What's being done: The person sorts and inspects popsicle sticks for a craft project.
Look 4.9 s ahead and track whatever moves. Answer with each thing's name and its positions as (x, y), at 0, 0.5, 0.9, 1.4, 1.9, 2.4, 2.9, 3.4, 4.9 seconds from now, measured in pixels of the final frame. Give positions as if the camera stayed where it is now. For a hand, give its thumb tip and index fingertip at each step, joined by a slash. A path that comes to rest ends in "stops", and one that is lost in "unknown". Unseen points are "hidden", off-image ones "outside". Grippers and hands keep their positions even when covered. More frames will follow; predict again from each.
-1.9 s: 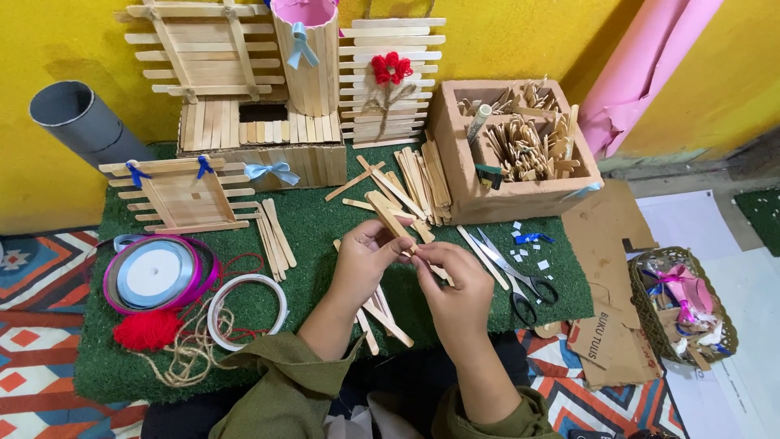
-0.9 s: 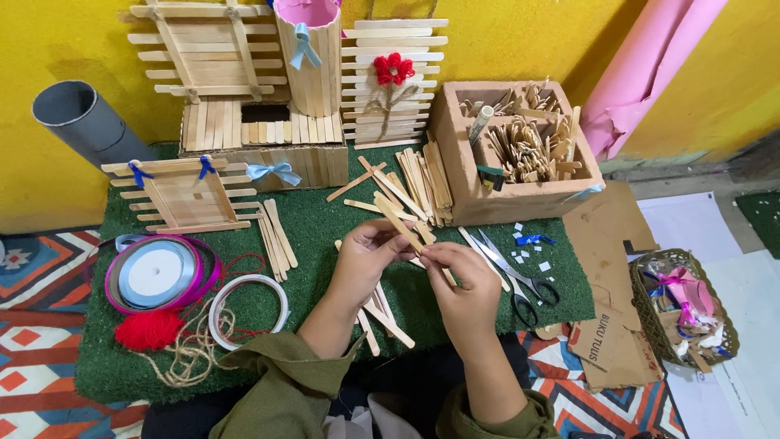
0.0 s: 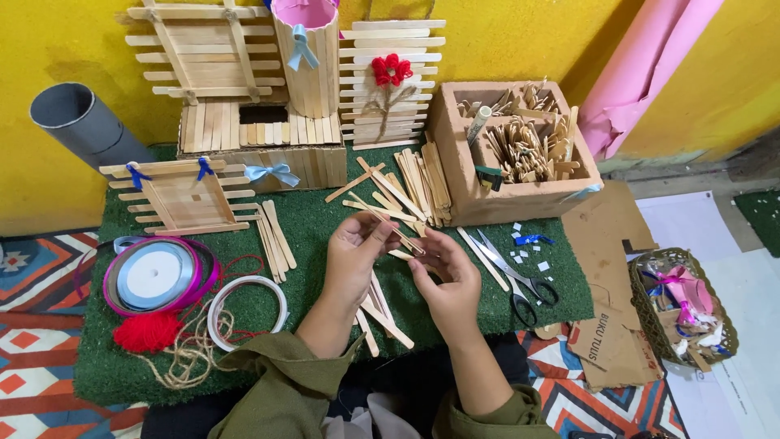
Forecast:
left hand: (388, 222)/(386, 217) (384, 222)/(384, 216) (388, 225)/(389, 223) (388, 222)/(388, 219) (388, 224)/(390, 216) (388, 223)/(390, 216) (403, 232)/(404, 227) (391, 225)/(395, 218) (334, 225)/(329, 198)
right hand: (410, 261)/(424, 231) (424, 258)/(421, 253) (429, 251)/(426, 249) (428, 252)/(422, 255) (423, 248)/(425, 248) (414, 255)/(418, 254) (439, 250)/(448, 243) (433, 248)/(437, 240) (425, 249)/(422, 247)

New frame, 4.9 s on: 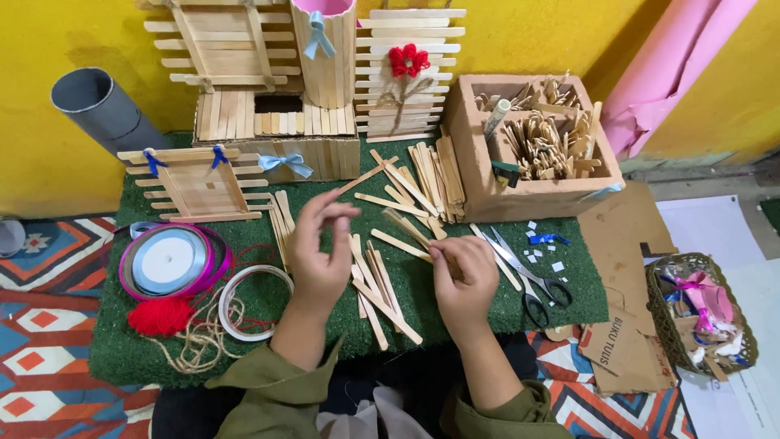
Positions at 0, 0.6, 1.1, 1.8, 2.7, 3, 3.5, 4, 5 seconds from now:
wooden popsicle stick: (408, 228) (423, 240) (417, 244) hidden hidden hidden hidden hidden hidden
left hand: (341, 216)/(337, 189) (363, 234)/(361, 218) (388, 247)/(388, 244) (391, 248)/(390, 239) (389, 242)/(388, 245) (385, 242)/(382, 241) (363, 225)/(348, 211) (363, 231)/(364, 220) (368, 237)/(364, 219)
right hand: (433, 242)/(430, 241) (409, 284)/(414, 283) (434, 268)/(436, 242) (428, 207)/(435, 197) (400, 266)/(398, 260) (407, 263)/(405, 263) (403, 269)/(404, 268) (418, 261)/(420, 260) (408, 270)/(406, 267)

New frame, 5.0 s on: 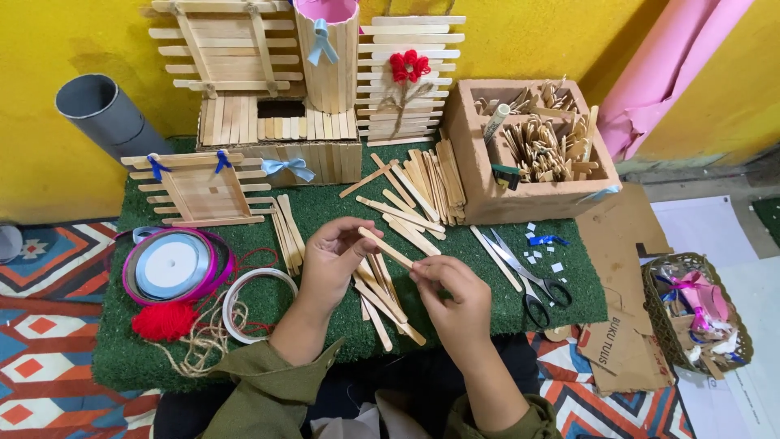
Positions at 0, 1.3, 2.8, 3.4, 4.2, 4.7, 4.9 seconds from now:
wooden popsicle stick: (386, 248) (395, 242) (400, 245) (397, 249) (388, 247) (378, 251) (369, 260)
left hand: (374, 239)/(370, 221) (366, 231)/(364, 215) (367, 233)/(362, 222) (369, 238)/(369, 226) (368, 235)/(370, 229) (367, 235)/(369, 230) (364, 237)/(371, 242)
right hand: (414, 272)/(412, 269) (424, 264)/(429, 258) (424, 263)/(426, 263) (437, 263)/(428, 255) (422, 266)/(422, 260) (414, 266)/(406, 267) (396, 276)/(392, 284)

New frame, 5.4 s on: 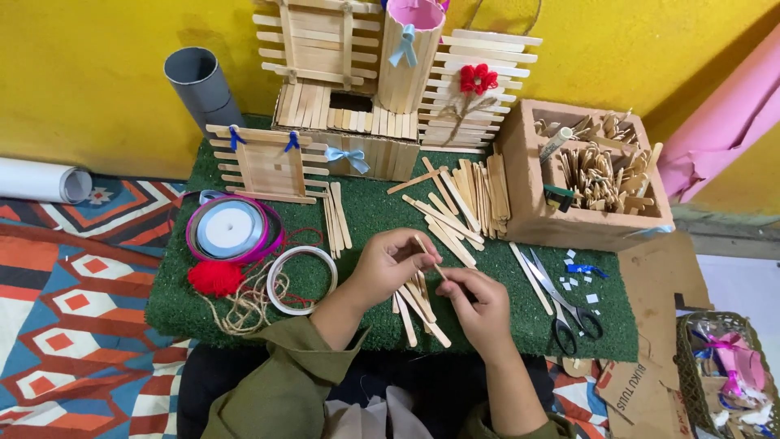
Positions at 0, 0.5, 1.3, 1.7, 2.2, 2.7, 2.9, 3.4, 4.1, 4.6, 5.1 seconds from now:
wooden popsicle stick: (430, 257) (435, 261) (407, 291) stops
light wooden popsicle stick: hidden hidden (440, 227) (422, 226) (390, 254) (394, 254) (393, 253) (395, 256) (389, 250) stops
tan popsicle stick: hidden hidden hidden (431, 222) hidden hidden hidden (420, 238) hidden hidden (395, 267)
left hand: (439, 258)/(435, 252) (418, 257)/(381, 204) (397, 258)/(388, 221) (397, 257)/(390, 224) (392, 254)/(394, 243) (395, 255)/(399, 243) (389, 254)/(396, 242) (382, 247)/(384, 238) (390, 250)/(388, 241) (389, 251)/(390, 248) (389, 264)/(393, 251)
right hand: (443, 280)/(436, 276) (445, 280)/(450, 275) (454, 247)/(460, 230) (437, 252)/(434, 248) (410, 276)/(412, 269) (411, 277)/(415, 272) (412, 274)/(414, 276) (435, 262)/(434, 264) (418, 268)/(420, 268) (417, 279)/(423, 279) (418, 287)/(422, 282)

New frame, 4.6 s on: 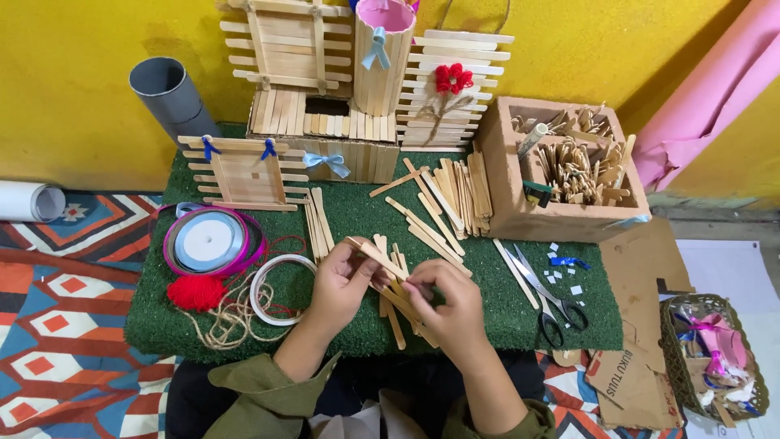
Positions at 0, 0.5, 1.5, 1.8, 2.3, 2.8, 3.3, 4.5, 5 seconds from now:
light wooden popsicle stick: (378, 257) (373, 255) (377, 254) (375, 256) (372, 257) (370, 256) (386, 262) (405, 279) (419, 250)
left hand: (375, 256)/(377, 252) (376, 269)/(379, 256) (382, 262)/(384, 247) (387, 264)/(387, 252) (378, 260)/(378, 251) (372, 256)/(372, 248) (361, 251)/(382, 254) (376, 266)/(374, 266) (386, 272)/(359, 221)
right hand: (404, 283)/(411, 283) (406, 292)/(410, 286) (401, 274)/(399, 271) (399, 272)/(399, 270) (399, 280)/(403, 259) (416, 280)/(412, 272) (429, 270)/(425, 269) (434, 283)/(437, 284) (444, 286)/(444, 274)

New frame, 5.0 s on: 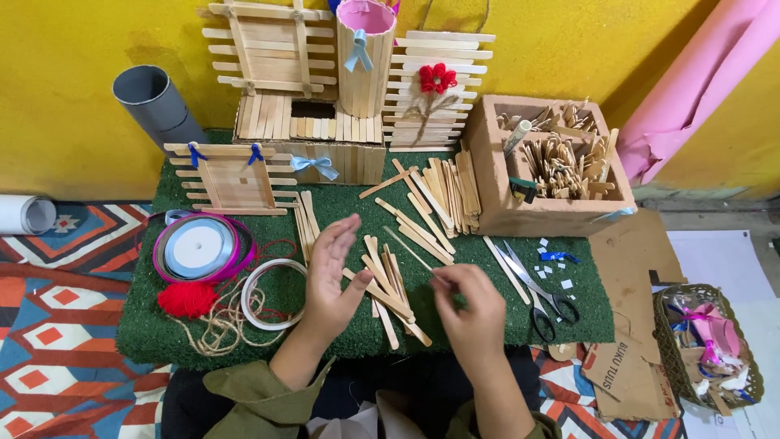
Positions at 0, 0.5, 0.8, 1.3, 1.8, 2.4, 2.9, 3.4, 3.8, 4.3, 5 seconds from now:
long pale popsicle stick: hidden hidden (411, 219) (417, 216) (405, 223) (394, 219) (404, 221) (410, 215) (417, 220) (397, 209) (402, 219)
left hand: (375, 272)/(347, 221) (394, 284)/(381, 235) (409, 302)/(409, 261) (414, 222)/(414, 210) (405, 223)/(406, 214) (396, 217)/(387, 207) (406, 222)/(397, 218) (406, 226)/(404, 225) (406, 223)/(406, 222) (394, 216)/(392, 211) (402, 219)/(405, 205)
right hand: (435, 283)/(434, 272) (429, 251)/(429, 238) (437, 249)/(442, 243) (438, 245)/(428, 246) (454, 234)/(445, 224) (466, 232)/(462, 224) (434, 248)/(439, 236) (428, 248)/(430, 241) (429, 247)/(432, 243) (441, 240)/(435, 241) (447, 239)/(451, 235)

